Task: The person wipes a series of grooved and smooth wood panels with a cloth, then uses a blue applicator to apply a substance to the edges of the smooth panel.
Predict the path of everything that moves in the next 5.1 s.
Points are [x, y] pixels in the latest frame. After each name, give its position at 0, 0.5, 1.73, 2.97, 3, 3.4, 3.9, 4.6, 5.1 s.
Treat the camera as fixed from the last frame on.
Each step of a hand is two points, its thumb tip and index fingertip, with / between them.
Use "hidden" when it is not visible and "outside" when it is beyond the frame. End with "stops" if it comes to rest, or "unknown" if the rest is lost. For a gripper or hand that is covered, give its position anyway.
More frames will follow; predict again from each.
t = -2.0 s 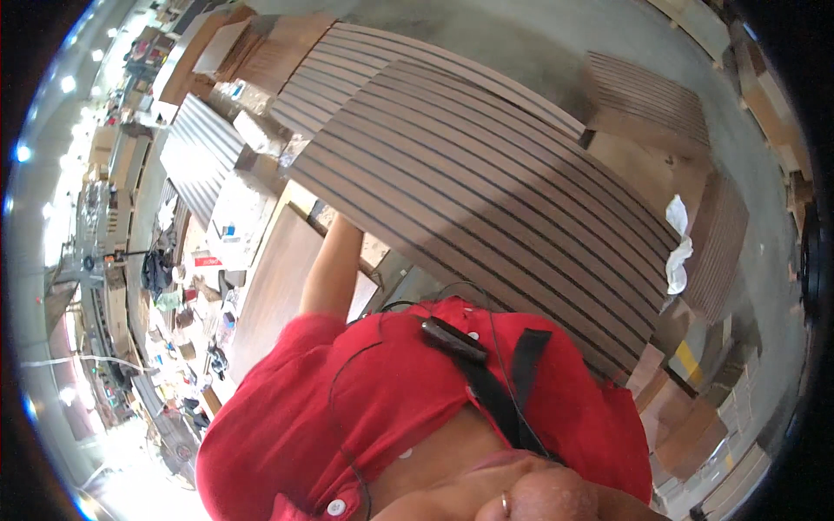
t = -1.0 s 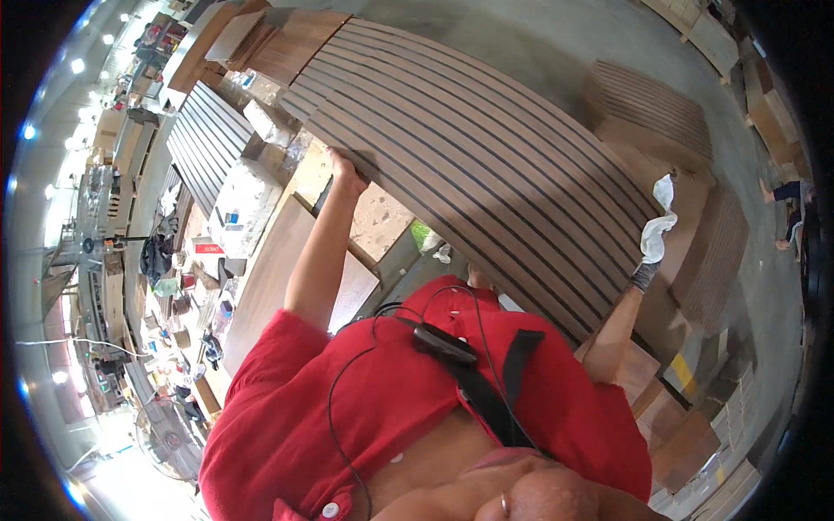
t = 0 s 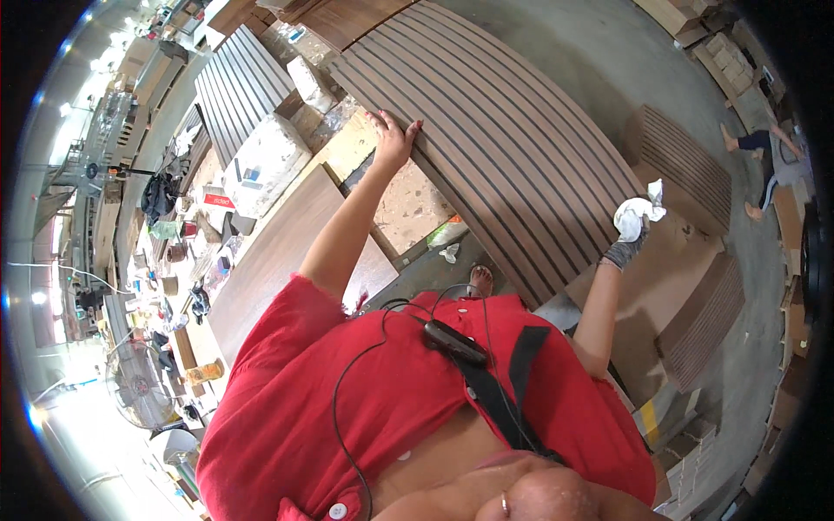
grooved wood panel: [482, 137] [472, 128] [482, 133] [399, 155] stops
white cloth: [637, 212] [620, 189] [617, 180] [320, 351] [318, 347] [332, 222] [350, 200] [267, 268] [256, 375]
smooth wood panel: [287, 254] [287, 254] [287, 254] [287, 254] [287, 254] [287, 254] [310, 285] [293, 305] [304, 296]
left hand: [420, 123]/[379, 111] [400, 112]/[361, 102] [504, 236]/[513, 247] [308, 338]/[319, 331] [307, 336]/[319, 329] [257, 349]/[261, 342] [255, 388]/[256, 393] [256, 400]/[261, 395] [249, 407]/[255, 398]
right hand: [637, 219]/[643, 214] [619, 191]/[624, 188] [627, 166]/[622, 157] [314, 360]/[297, 336] [312, 359]/[298, 333] [328, 220]/[327, 198] [351, 210]/[340, 193] [265, 283]/[253, 271] [268, 395]/[259, 389]

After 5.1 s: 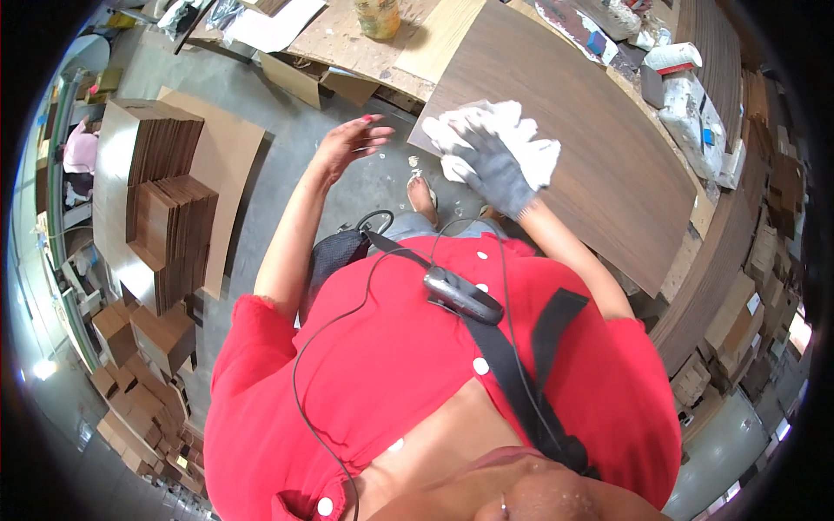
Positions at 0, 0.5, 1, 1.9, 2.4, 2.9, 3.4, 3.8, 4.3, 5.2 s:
white cloth: [495, 141] [481, 131] [641, 260] [640, 302] [624, 179] [655, 169] [487, 139] [615, 157] [562, 150] [579, 174]
bottle of amber liquid with yellow cap: [377, 13] [377, 13] [377, 13] [377, 13] [377, 13] [377, 13] [377, 13] [377, 13] [453, 32] [560, 179]
left hand: [364, 118]/[380, 118] [376, 62]/[402, 80] [514, 209]/[572, 179] [528, 195]/[571, 182] [543, 202]/[584, 196] [439, 186]/[471, 122] [378, 145]/[366, 118] [384, 26]/[332, 3] [460, 70]/[447, 26] [519, 199]/[524, 143]
right hand: [462, 170]/[454, 143] [434, 156]/[426, 133] [628, 247]/[644, 238] [646, 295]/[656, 292] [595, 169]/[602, 148] [636, 144]/[650, 134] [450, 174]/[436, 148] [586, 147]/[603, 129] [550, 142]/[542, 130] [563, 172]/[561, 155]

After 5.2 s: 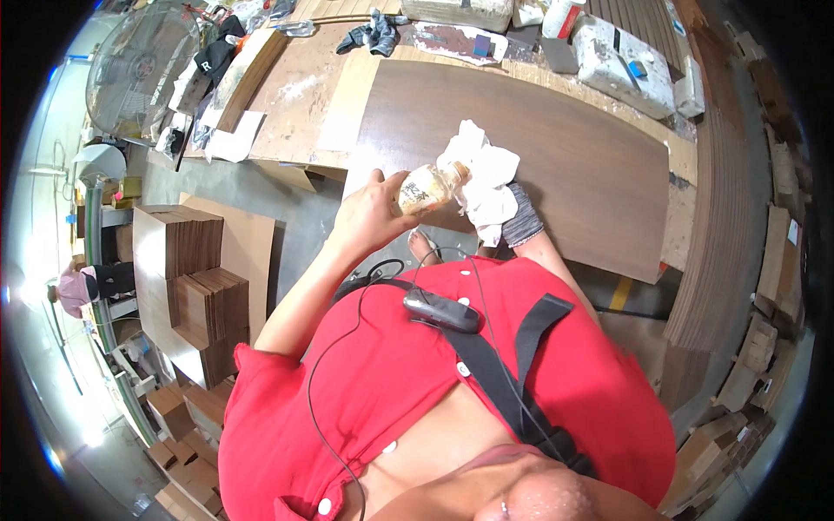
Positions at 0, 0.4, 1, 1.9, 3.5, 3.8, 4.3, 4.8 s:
white cloth: [482, 176] [484, 178] [600, 189] [602, 150] [550, 228] [583, 240] [578, 234] [563, 195]
bottle of amber liquid with yellow cap: [427, 189] [431, 189] [337, 101] [285, 95] [274, 102] stops
left hand: [412, 220]/[404, 173] [412, 220]/[405, 172] [352, 122]/[335, 101] [288, 120]/[270, 120] [402, 158]/[383, 133] [425, 112]/[422, 86] stops
right hand: [463, 181]/[458, 167] [465, 184]/[461, 169] [618, 164]/[613, 152] [569, 126]/[574, 108] [521, 232]/[533, 211] [558, 248]/[570, 233] [557, 241]/[568, 221] [545, 194]/[547, 172]

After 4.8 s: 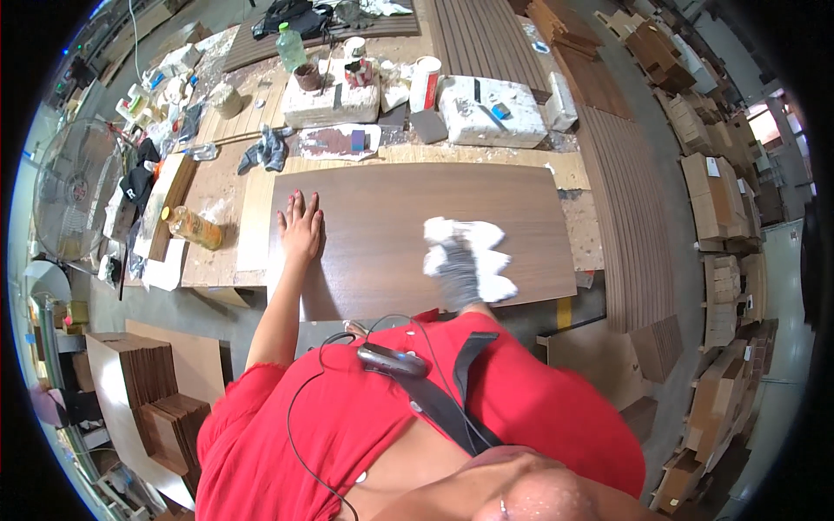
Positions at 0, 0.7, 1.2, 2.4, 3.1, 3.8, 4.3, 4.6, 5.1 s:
white cloth: [467, 255] [509, 204] [557, 204] [560, 243] [563, 239] [565, 242] [461, 229] [433, 230] [578, 224]
right hand: [450, 259]/[447, 239] [490, 191]/[494, 183] [536, 190]/[545, 176] [542, 228]/[552, 218] [541, 223]/[551, 210] [541, 224]/[551, 210] [433, 227]/[429, 206] [410, 236]/[401, 220] [570, 217]/[573, 207]

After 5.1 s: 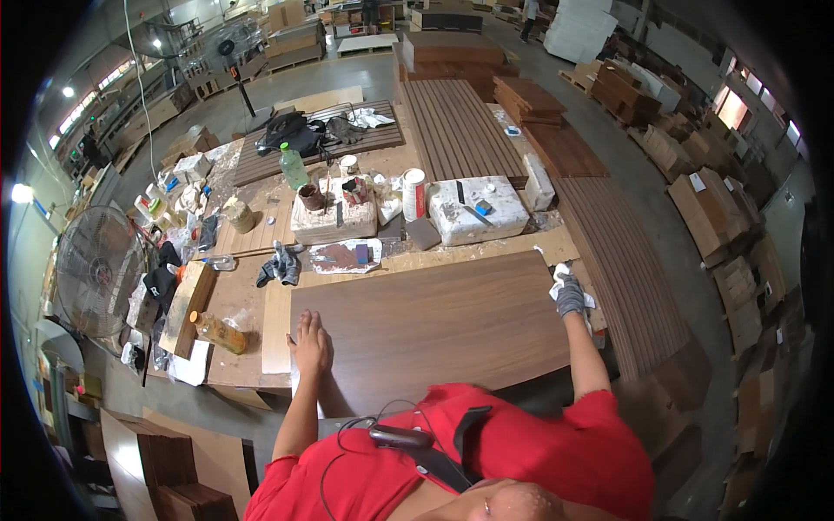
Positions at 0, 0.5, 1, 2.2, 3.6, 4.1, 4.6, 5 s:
small blue applicator: [482, 207] [482, 207] [484, 199] [564, 326] [537, 293] [539, 299] [538, 292] [535, 292]
right hand: [559, 283]/[559, 272] [542, 256]/[547, 244] [463, 207]/[476, 202] [564, 317]/[568, 323] [535, 294]/[534, 284] [541, 300]/[540, 291] [535, 295]/[533, 293] [531, 295]/[530, 290]

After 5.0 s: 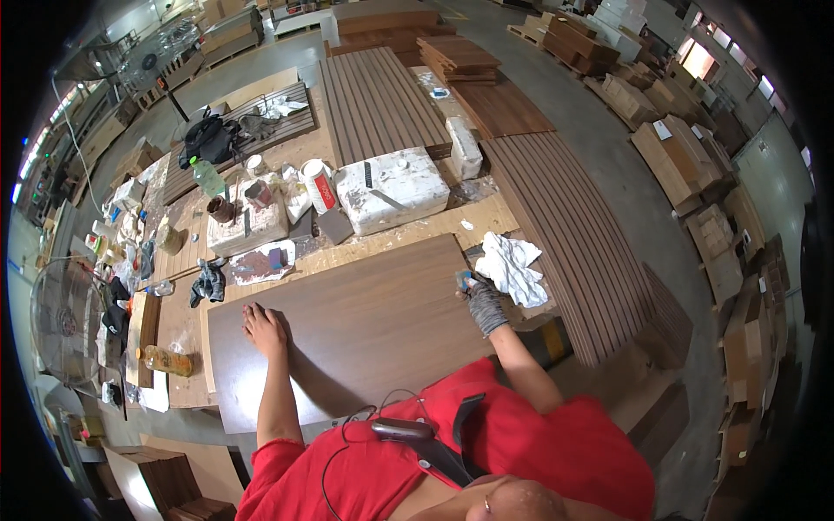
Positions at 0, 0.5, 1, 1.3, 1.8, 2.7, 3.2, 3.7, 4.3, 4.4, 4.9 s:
small blue applicator: [464, 279] [477, 270] [466, 264] stops
right hand: [465, 279]/[464, 273] [481, 272]/[478, 268] [467, 265]/[464, 260] stops

